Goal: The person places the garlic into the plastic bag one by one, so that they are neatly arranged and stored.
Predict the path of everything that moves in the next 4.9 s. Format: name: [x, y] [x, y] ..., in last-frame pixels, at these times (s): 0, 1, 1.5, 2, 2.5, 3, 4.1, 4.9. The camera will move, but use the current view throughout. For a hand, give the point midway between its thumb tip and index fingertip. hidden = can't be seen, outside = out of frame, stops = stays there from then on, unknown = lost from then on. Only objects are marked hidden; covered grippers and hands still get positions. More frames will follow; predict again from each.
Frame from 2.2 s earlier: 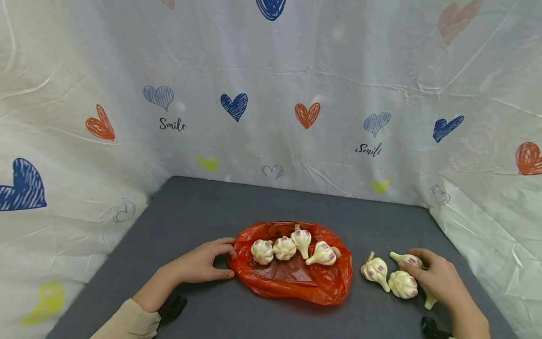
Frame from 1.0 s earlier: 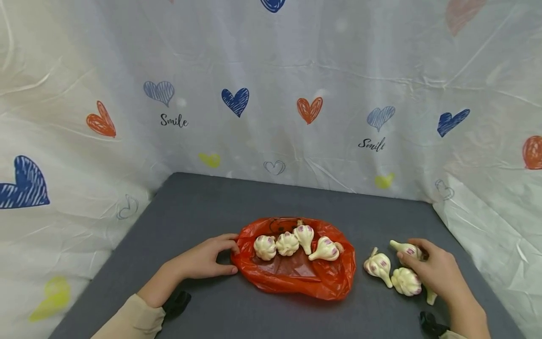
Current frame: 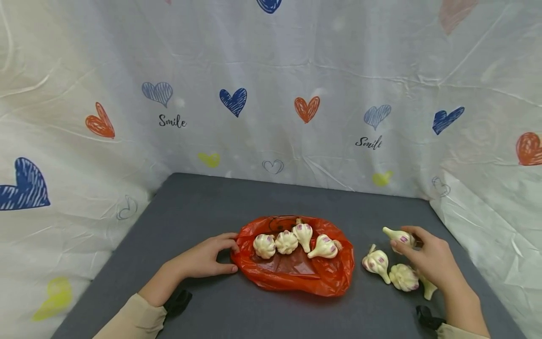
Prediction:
white garlic bulb: [401, 238] [387, 226] [374, 222] [358, 218] [335, 215] [317, 215] [290, 228] [271, 243]
right hand: [395, 236] [381, 225] [368, 222] [352, 218] [331, 216] [311, 217] [284, 229] [267, 244]

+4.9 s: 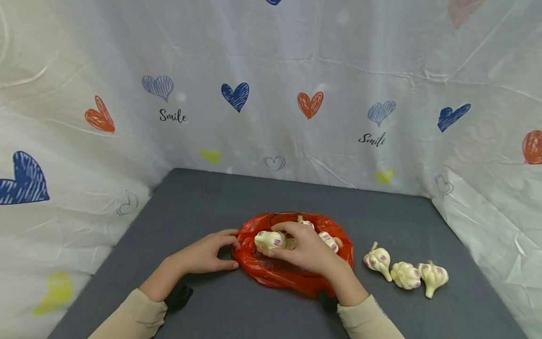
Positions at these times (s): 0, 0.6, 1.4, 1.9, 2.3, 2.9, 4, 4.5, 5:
white garlic bulb: [273, 240] [270, 244] [266, 253] stops
right hand: [268, 242] [262, 248] [258, 253] [260, 251] [260, 250] [264, 247] [294, 226] [307, 221] [332, 224]

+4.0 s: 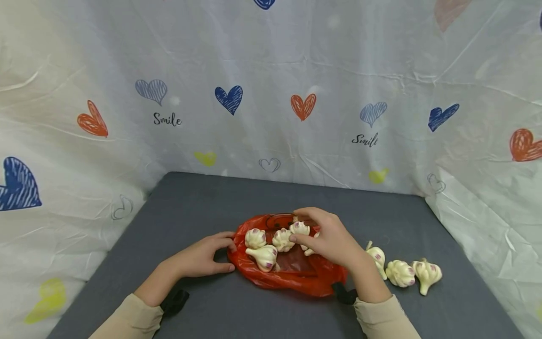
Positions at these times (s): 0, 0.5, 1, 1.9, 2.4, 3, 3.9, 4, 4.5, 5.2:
right hand: [289, 227] [302, 221] [327, 224] [346, 234] [358, 239] [362, 245] [362, 253] stops

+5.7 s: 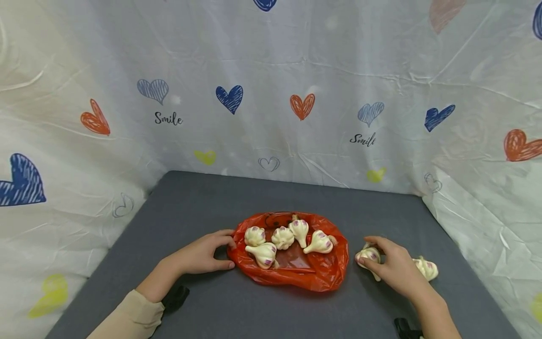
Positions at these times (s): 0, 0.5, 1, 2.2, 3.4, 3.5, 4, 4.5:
white garlic bulb: [369, 258] [369, 254] [370, 246] [357, 232] [326, 226] [323, 227] [320, 229] [315, 233]
right hand: [359, 249] [359, 245] [362, 238] [350, 226] [320, 221] [318, 222] [315, 225] [307, 228]

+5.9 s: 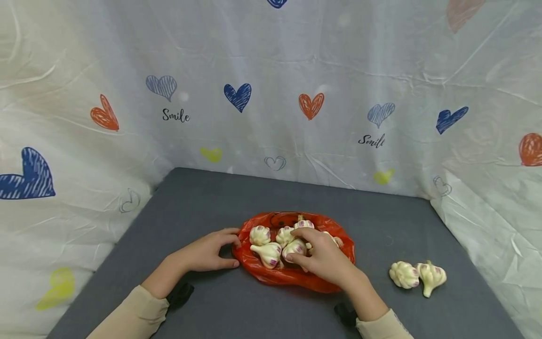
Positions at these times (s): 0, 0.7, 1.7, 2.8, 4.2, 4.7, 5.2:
right hand: [286, 246] [284, 249] [287, 246] [308, 230] [342, 233] [352, 233] [359, 234]

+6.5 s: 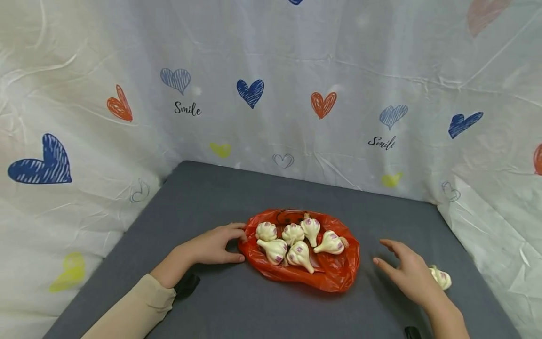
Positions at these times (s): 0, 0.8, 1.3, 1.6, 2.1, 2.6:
white garlic bulb: [412, 278] [412, 278] [405, 276] [401, 273] [398, 273] [396, 271]
right hand: [374, 250] [383, 260] [393, 271] [391, 268] [387, 267] [386, 264]

